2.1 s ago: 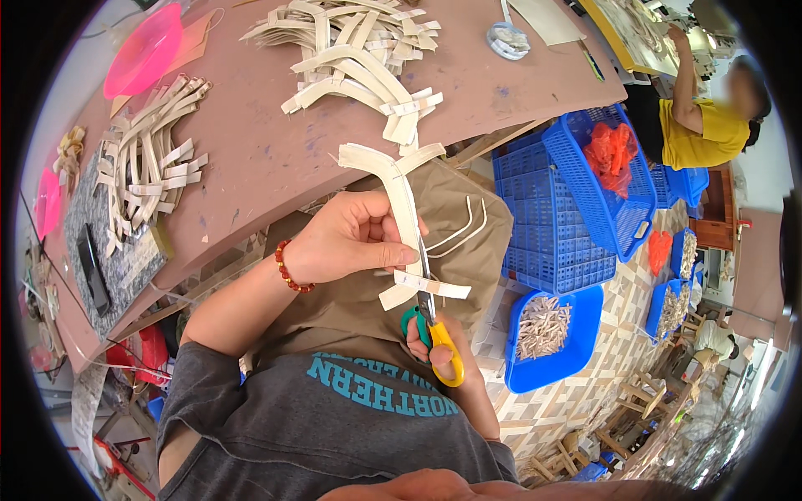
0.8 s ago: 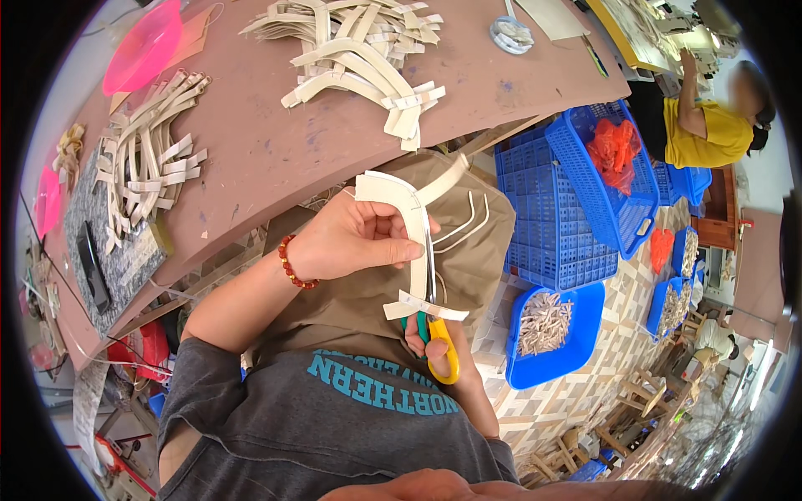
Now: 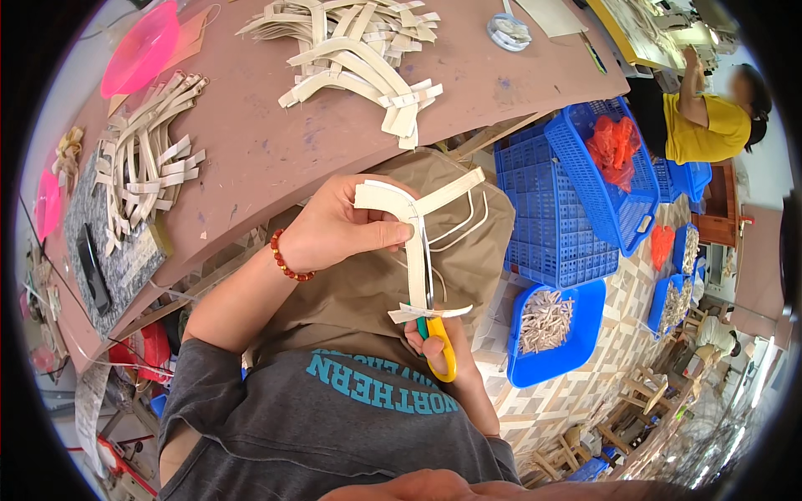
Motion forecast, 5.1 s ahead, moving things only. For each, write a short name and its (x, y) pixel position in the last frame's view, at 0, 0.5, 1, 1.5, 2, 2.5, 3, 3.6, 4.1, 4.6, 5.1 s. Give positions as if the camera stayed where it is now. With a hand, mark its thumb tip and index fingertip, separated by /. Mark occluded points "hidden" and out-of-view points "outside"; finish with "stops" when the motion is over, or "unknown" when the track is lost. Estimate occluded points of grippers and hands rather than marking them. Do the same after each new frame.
cream Y-shaped sandal strap: (415, 238) (416, 241) (412, 243) (402, 252) (395, 260) (386, 269) (414, 250) (415, 271) (413, 272) (400, 273) (403, 276)
left hand: (405, 233)/(417, 210) (410, 238)/(422, 214) (409, 242)/(421, 218) (397, 241)/(394, 233) (393, 254)/(381, 252) (386, 263)/(378, 261) (422, 229)/(416, 191) (424, 255)/(419, 211) (421, 257)/(423, 209) (417, 254)/(420, 207) (418, 260)/(418, 213)
right hand: (417, 334)/(411, 331) (431, 349)/(411, 324) (417, 341)/(416, 339) (408, 338)/(414, 338) (404, 345)/(415, 336) (406, 347)/(419, 338) (416, 329)/(424, 322) (451, 353)/(417, 335) (454, 357)/(419, 340) (451, 361)/(425, 341) (431, 347)/(416, 335)

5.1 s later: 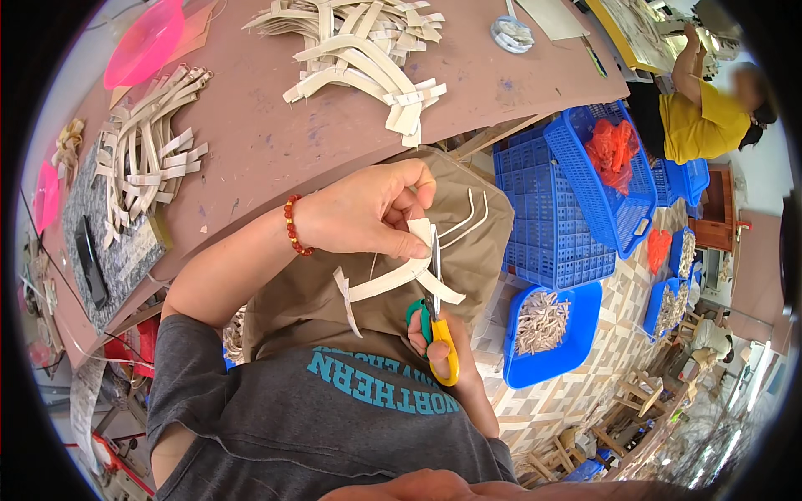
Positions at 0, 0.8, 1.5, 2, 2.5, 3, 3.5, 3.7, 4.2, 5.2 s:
scissors with yellow and green handles: (435, 314) (435, 313) (449, 297) (449, 298) (486, 257) (488, 238) (443, 216) (435, 224) (428, 229) (433, 250)
cream Y-shaped sandal strap: (403, 273) (404, 277) (365, 209) (346, 204) (137, 128) (134, 134) stops
cream Y-shaped sandal strap: (373, 54) (373, 54) (373, 54) (373, 54) (373, 54) (372, 58) (367, 52) (375, 56) (364, 74) (362, 88)
left hand: (420, 256)/(421, 210) (422, 256)/(414, 216) (378, 164)/(408, 154) (344, 151)/(368, 139) (145, 81)/(141, 57) (410, 124)/(395, 91) (397, 119)/(407, 107) (412, 118)/(412, 102) (414, 135)/(409, 117) (397, 142)/(406, 122)
right hand: (431, 344)/(416, 332) (418, 338)/(417, 336) (447, 317)/(426, 308) (438, 316)/(424, 315) (481, 278)/(460, 280) (470, 253)/(463, 264) (449, 242)/(414, 243) (435, 250)/(409, 246) (424, 254)/(405, 250) (419, 280)/(419, 286)

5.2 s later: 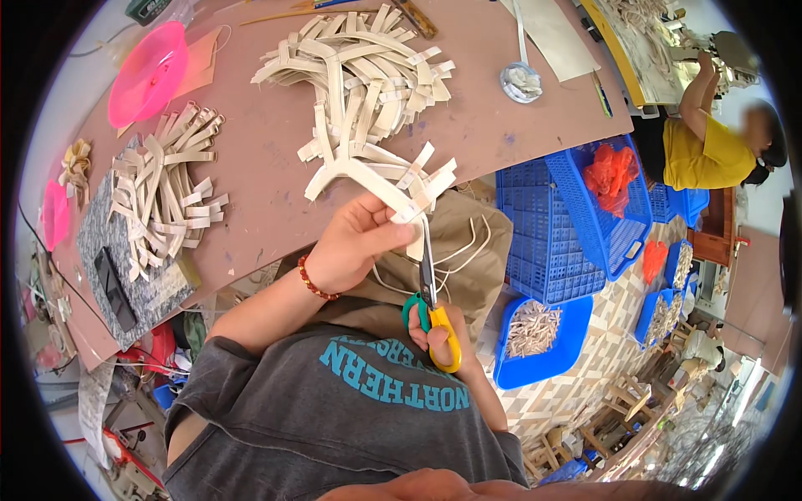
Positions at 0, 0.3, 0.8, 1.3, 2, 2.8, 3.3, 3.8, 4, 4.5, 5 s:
cream Y-shaped sandal strap: (373, 183) (369, 190) (373, 198) (372, 202) (379, 201) (380, 205) (379, 208) (383, 212) (387, 213) (388, 215) (396, 227)
left hand: (404, 226)/(412, 203) (395, 221)/(403, 212) (401, 246)/(411, 234) (396, 262)/(407, 246) (392, 246)/(407, 222) (394, 255)/(412, 232) (392, 259)/(409, 233) (388, 248)/(402, 223) (392, 250)/(405, 228) (383, 221)/(393, 196) (394, 240)/(407, 214)
right hand: (418, 330)/(417, 328) (413, 331)/(416, 331) (421, 338)/(423, 339) (426, 344)/(427, 345) (429, 342)/(422, 340) (440, 343)/(413, 332) (438, 344)/(416, 335) (426, 345)/(412, 329) (416, 337)/(414, 331) stops

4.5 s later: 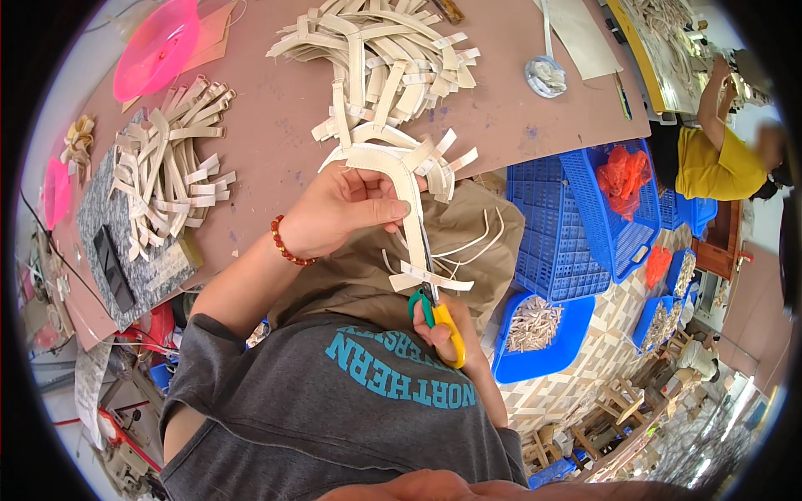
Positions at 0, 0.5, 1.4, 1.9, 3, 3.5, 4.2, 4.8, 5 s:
scissors with yellow and green handles: (432, 298) (435, 298) (438, 294) (440, 296) (437, 294) (435, 302) (449, 290) (446, 297) (444, 299)
cream Y-shaped sandal strap: (409, 202) (417, 215) (424, 218) (423, 223) (408, 240) (399, 253) (430, 235) (425, 254) (423, 254)
left hand: (402, 208)/(413, 183) (412, 228)/(427, 202) (413, 210)/(425, 187) (415, 214)/(426, 191) (401, 238)/(402, 232) (393, 250)/(393, 248) (432, 221)/(432, 177) (429, 239)/(422, 194) (426, 240)/(421, 193)
right hand: (420, 328)/(421, 325) (427, 327)/(418, 321) (446, 334)/(415, 305) (433, 326)/(424, 320) (411, 326)/(440, 301) (409, 337)/(441, 305) (435, 325)/(437, 311) (461, 335)/(426, 319) (457, 331)/(429, 324)

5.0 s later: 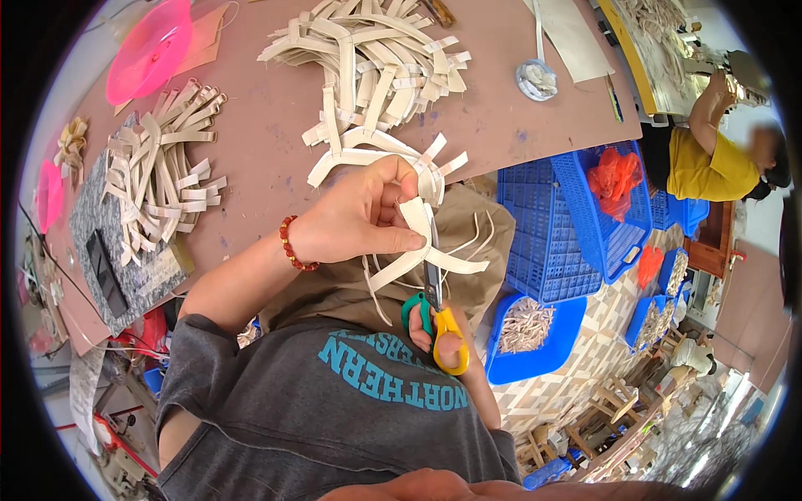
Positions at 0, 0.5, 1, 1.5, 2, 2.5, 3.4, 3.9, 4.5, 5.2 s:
scissors with yellow and green handles: (435, 303) (431, 304) (431, 304) (446, 280) (446, 272) (447, 271) (472, 223) (432, 308) stops
cream Y-shaped sandal strap: (412, 259) (403, 268) (401, 270) (362, 220) (337, 186) (322, 181) (373, 186) (360, 185) (361, 184) (364, 180)
left hand: (416, 245)/(411, 198) (409, 257)/(412, 212) (409, 258)/(412, 216) (371, 187)/(412, 163) (339, 146)/(366, 125) (317, 133)/(348, 112) (376, 266)/(409, 233) (378, 238)/(396, 211) (372, 243)/(396, 217) (369, 245)/(397, 215)
right hand: (448, 335)/(420, 328) (442, 340)/(419, 330) (430, 334)/(420, 330) (459, 306)/(424, 302) (461, 302)/(422, 288) (415, 289)/(426, 279) (420, 255)/(434, 242) (475, 350)/(421, 333) (485, 328)/(416, 349) (489, 323)/(419, 350)

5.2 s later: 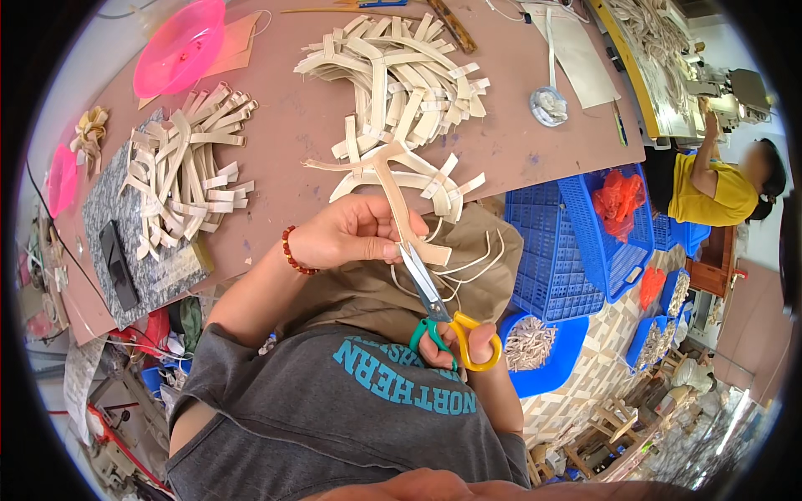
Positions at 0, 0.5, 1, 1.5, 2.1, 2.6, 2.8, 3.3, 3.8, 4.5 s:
scissors with yellow and green handles: (444, 318) (443, 319) (444, 318) (443, 315) (443, 316) (491, 318) (486, 306) (469, 296) (472, 288) (482, 268)
cream Y-shaped sandal strap: (393, 194) (397, 193) (399, 191) (403, 187) (401, 189) (392, 189) (385, 188) (371, 197) (190, 159) (157, 210)
left hand: (396, 254)/(422, 228) (393, 256)/(422, 231) (398, 255)/(424, 229) (401, 249)/(429, 225) (401, 250)/(429, 224) (398, 245)/(421, 222) (396, 246)/(417, 221) (402, 252)/(417, 226) (229, 187)/(231, 185) (386, 227)/(400, 212)
right hand: (501, 331)/(432, 358) (501, 327)/(438, 360) (500, 330)/(438, 360) (500, 328)/(433, 354) (500, 328)/(437, 355) (536, 347)/(465, 348) (509, 348)/(456, 332) (440, 318)/(446, 315) (444, 308)/(451, 305) (455, 281)/(462, 283)

